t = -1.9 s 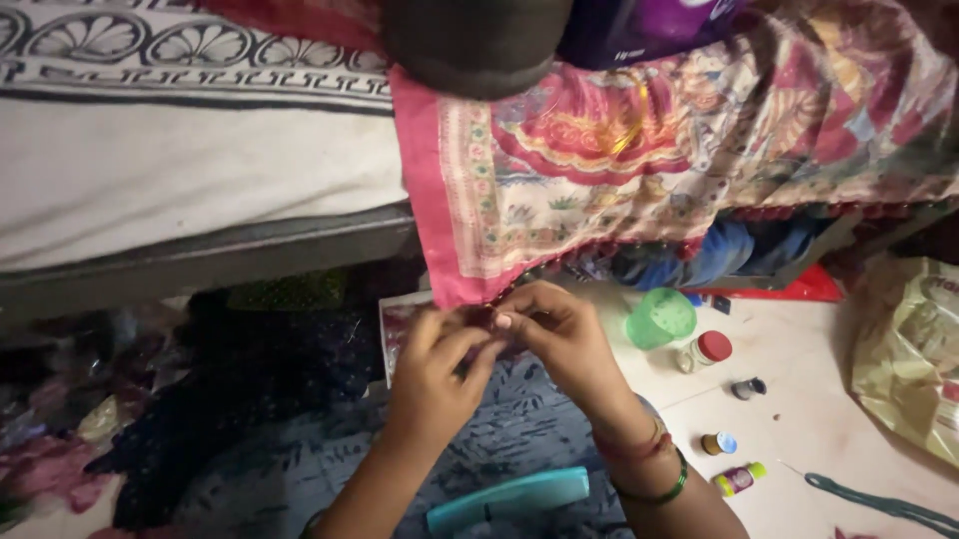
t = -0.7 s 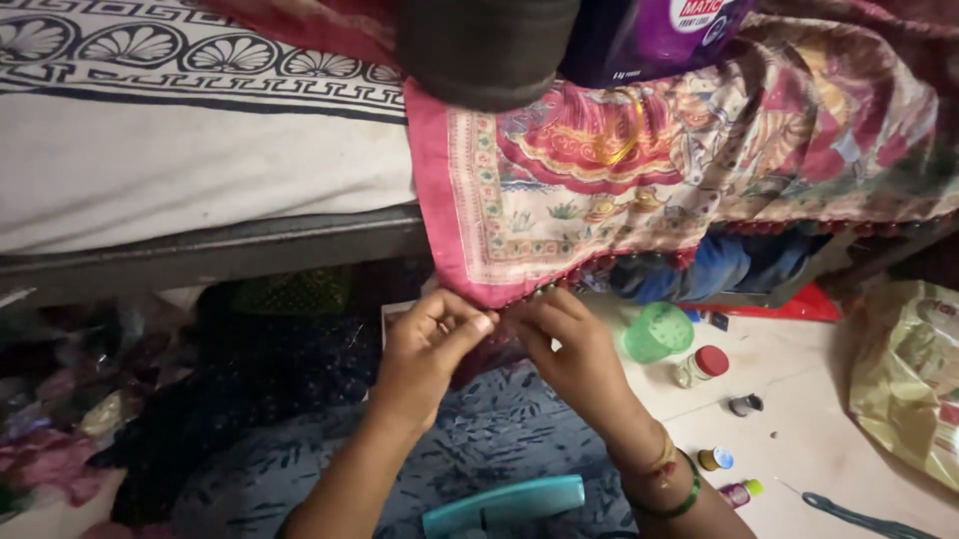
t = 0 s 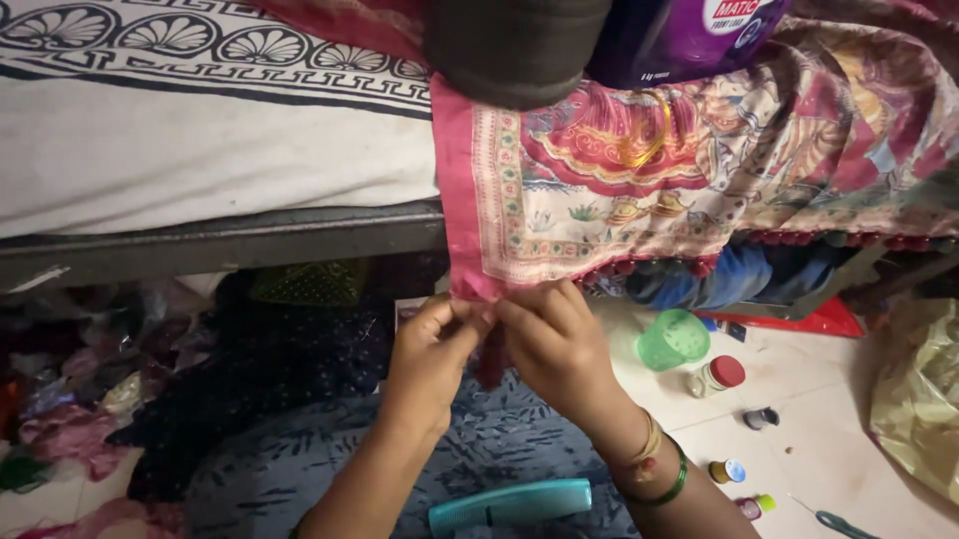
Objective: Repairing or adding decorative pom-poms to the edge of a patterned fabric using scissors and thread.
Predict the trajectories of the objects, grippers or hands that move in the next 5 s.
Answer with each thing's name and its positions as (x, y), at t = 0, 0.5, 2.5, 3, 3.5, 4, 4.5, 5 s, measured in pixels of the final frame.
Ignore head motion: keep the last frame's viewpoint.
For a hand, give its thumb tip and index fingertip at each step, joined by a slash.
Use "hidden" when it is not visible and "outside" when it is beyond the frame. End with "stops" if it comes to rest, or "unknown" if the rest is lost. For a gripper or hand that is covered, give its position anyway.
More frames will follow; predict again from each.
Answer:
pink-bordered patterned fabric: (637, 177) (630, 170) (671, 169) (692, 141) (693, 179) (694, 184) (677, 204) (643, 212)
black-handled scissors: hidden hidden hidden outside (706, 526) outside outside (624, 519)
maroon thread skein with needle: (490, 356) (510, 322) (482, 323) (499, 281) (465, 313) (449, 336) (493, 358) (473, 357)
left hand: (489, 316)/(491, 315) (496, 317)/(490, 314) (486, 328)/(483, 325) (507, 295)/(500, 291) (466, 308)/(457, 306) (443, 322)/(437, 323) (485, 361)/(483, 364) (461, 329)/(450, 306)
right hand: (510, 322)/(505, 302) (533, 319)/(532, 301) (575, 510)/(571, 499) unknown

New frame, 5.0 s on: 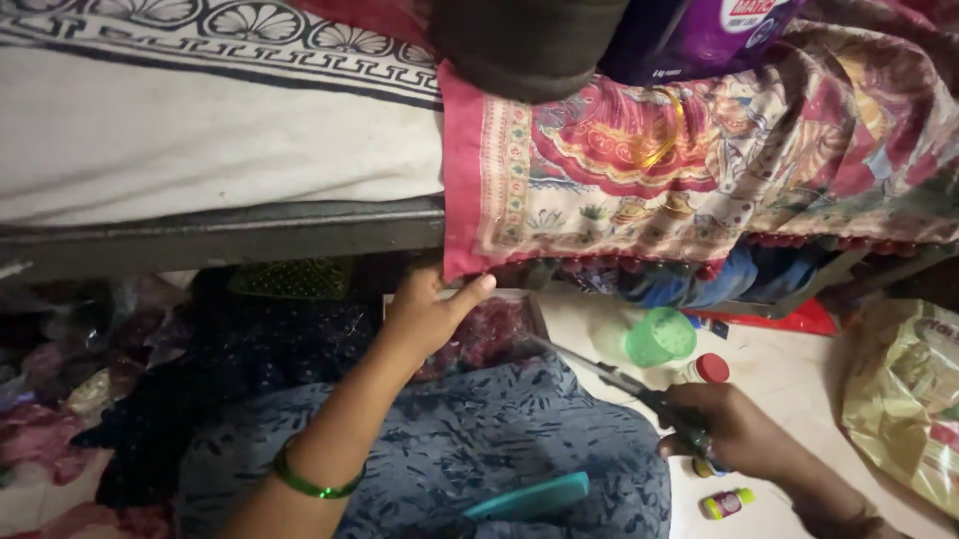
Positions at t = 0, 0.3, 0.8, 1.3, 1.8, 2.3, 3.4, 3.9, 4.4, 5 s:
black-handled scissors: (637, 389) (609, 371) (540, 371) (573, 356) (568, 473) hidden (594, 502) stops
maroon thread skein with needle: (495, 309) (483, 309) (480, 322) (481, 336) (418, 447) (441, 477) (670, 333) (557, 371) (479, 390) (492, 383)
left hand: (485, 282)/(475, 263) (487, 306)/(493, 308) (484, 318)/(492, 318) (476, 327)/(486, 333) (409, 482)/(422, 487) (412, 484)/(427, 493) (497, 346)/(492, 330) (500, 268)/(508, 269) (498, 284)/(509, 285) (479, 282)/(500, 286)
right hand: (660, 453)/(665, 425) (653, 438)/(666, 395) (622, 406)/(633, 350) (630, 403)/(639, 370) (625, 482)/(616, 474) (470, 464)/(458, 459) (710, 303)/(709, 300) (563, 362)/(566, 352) (525, 369)/(528, 362) (521, 371)/(530, 365)

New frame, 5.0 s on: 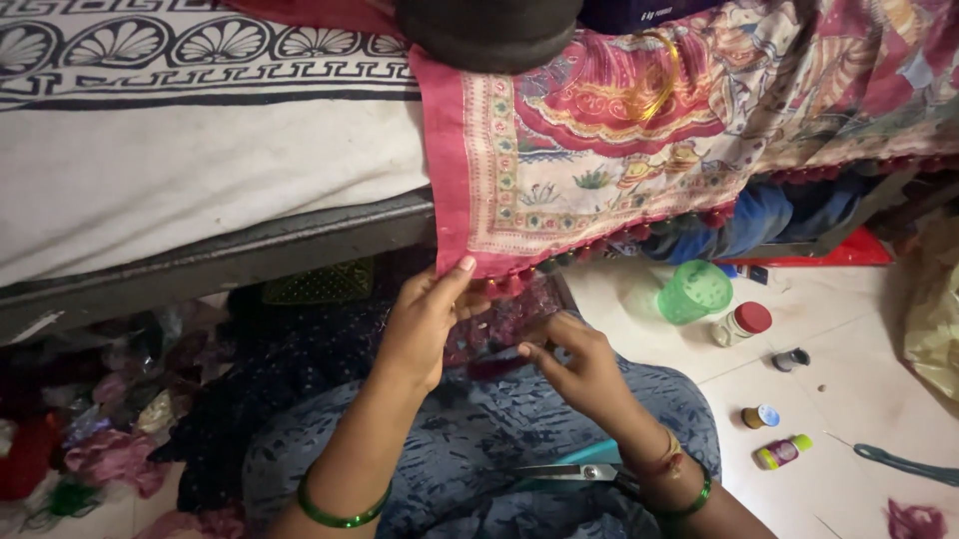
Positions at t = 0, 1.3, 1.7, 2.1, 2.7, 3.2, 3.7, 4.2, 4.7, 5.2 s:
pink-bordered patterned fabric: (632, 142) (632, 134) (655, 124) (654, 126) (652, 131) (628, 121) (631, 119) (620, 135) (623, 125) (626, 112)
maroon thread skein with needle: (494, 364) (479, 338) (496, 319) (476, 337) (516, 254) (540, 212) (480, 344) (470, 308) (474, 313) (470, 275)
left hand: (469, 265)/(491, 266) (480, 286)/(495, 271) (480, 290)/(496, 292) (466, 285)/(482, 294) (467, 267)/(489, 263) (474, 271)/(486, 272) (476, 291)/(482, 289) (458, 295)/(459, 281) (470, 283)/(479, 289) (469, 267)/(473, 271)
right hand: (522, 349)/(531, 343) (486, 300)/(482, 294) (513, 280)/(519, 261) (491, 301)/(494, 289) (567, 214)/(577, 215) (670, 113)/(682, 118) (533, 406)/(517, 405) (473, 261)/(467, 256) (489, 303)/(482, 298) (664, 138)/(673, 135)

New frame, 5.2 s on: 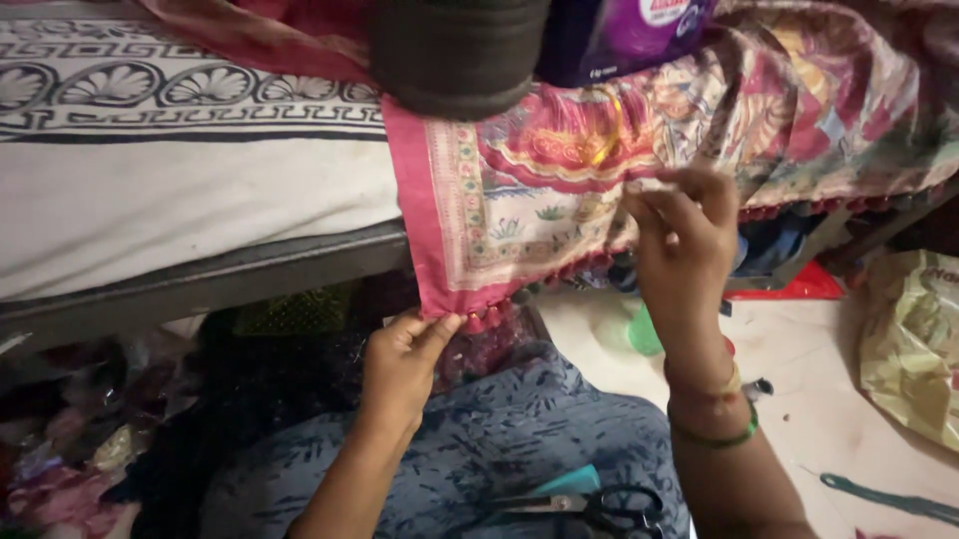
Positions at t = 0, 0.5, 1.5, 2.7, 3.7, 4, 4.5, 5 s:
pink-bordered patterned fabric: (599, 177) (612, 179) (609, 183) (643, 195) (651, 195) (647, 202) stops
maroon thread skein with needle: (457, 329) (458, 335) (454, 332) (482, 360) (456, 343) (481, 346) (491, 361) (486, 352)
left hand: (456, 319)/(459, 323) (460, 324)/(458, 334) (441, 324)/(449, 326) (470, 340)/(483, 349) (463, 340)/(457, 328) (484, 348)/(477, 343) (480, 349)/(478, 349) (477, 343)/(470, 341)
right hand: (635, 203)/(642, 201) (641, 222)/(648, 213) (715, 354)/(705, 347) (533, 416)/(524, 375) (451, 327)/(445, 310) (476, 328)/(468, 313) (543, 371)/(517, 366) (475, 332)/(459, 322)

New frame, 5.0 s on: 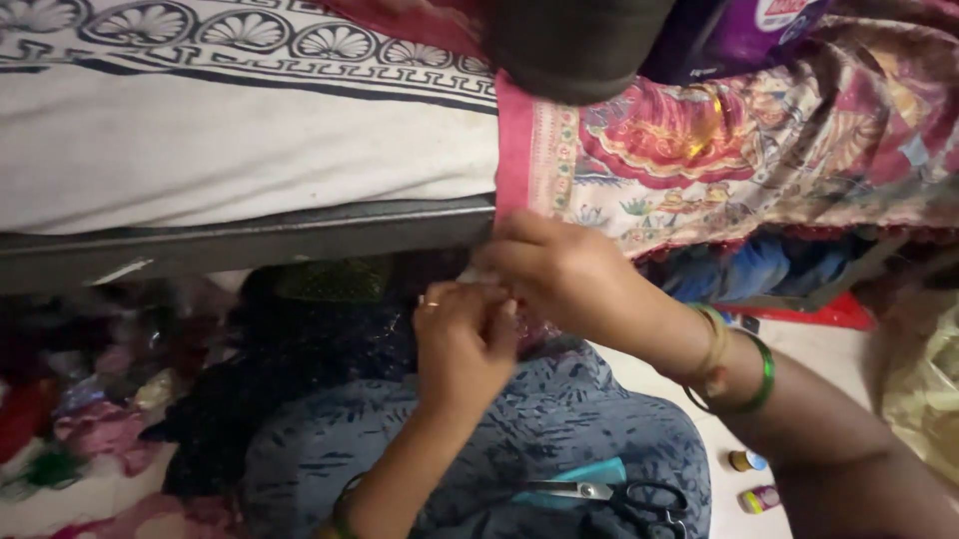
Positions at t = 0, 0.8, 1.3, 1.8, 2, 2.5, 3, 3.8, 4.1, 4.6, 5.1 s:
pink-bordered patterned fabric: (697, 172) (700, 169) (692, 161) (678, 159) (678, 160) (682, 165) (683, 160) (679, 164) stops
maroon thread skein with needle: (517, 311) (491, 304) (522, 307) (525, 303) (515, 301) (533, 308) (524, 324) (528, 333) (524, 318) (542, 324) (520, 307)
left hand: (506, 304)/(499, 301) (489, 304)/(485, 298) (515, 300)/(504, 298) (516, 292)/(505, 293) (507, 296)/(496, 288) (529, 301)/(523, 298) (515, 302)/(513, 295) (513, 304)/(509, 306) (511, 312)/(509, 299) (511, 327)/(514, 317) (528, 337)/(532, 312)
right hand: (512, 289)/(498, 277) (489, 291)/(485, 278) (532, 287)/(528, 289) (531, 285)/(525, 288) (528, 286)/(524, 290) (539, 296)/(540, 289) (544, 303)/(536, 281) (533, 301)/(531, 283) (534, 305)/(523, 281) (549, 284)/(549, 277) (536, 305)/(536, 305)

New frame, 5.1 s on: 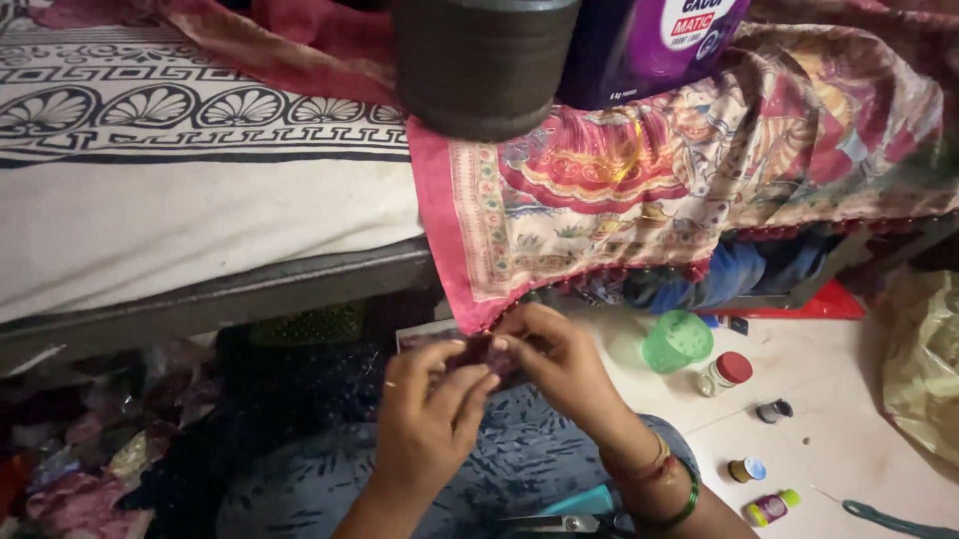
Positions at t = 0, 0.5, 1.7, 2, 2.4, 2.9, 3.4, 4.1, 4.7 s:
black-handled scissors: (581, 523) (581, 523) (581, 523) (581, 523) (581, 523) (581, 523) (581, 523) (581, 523) outside
maroon thread skein with needle: (477, 352) (480, 348) (485, 361) (490, 355) (486, 386) (493, 352) (492, 356) (487, 356) (447, 324)
left hand: (485, 383)/(484, 357) (453, 350)/(458, 331) (473, 344)/(469, 343) (478, 343)/(472, 335) (457, 341)/(454, 335) (485, 344)/(477, 335) (489, 352)/(482, 341) (476, 360)/(471, 356) (446, 319)/(441, 320)
right hand: (496, 347)/(496, 346) (501, 345)/(502, 333) (507, 359)/(501, 344) (502, 337)/(495, 326) (482, 344)/(468, 329) (510, 343)/(504, 327) (511, 350)/(512, 335) (497, 375)/(496, 371) outside

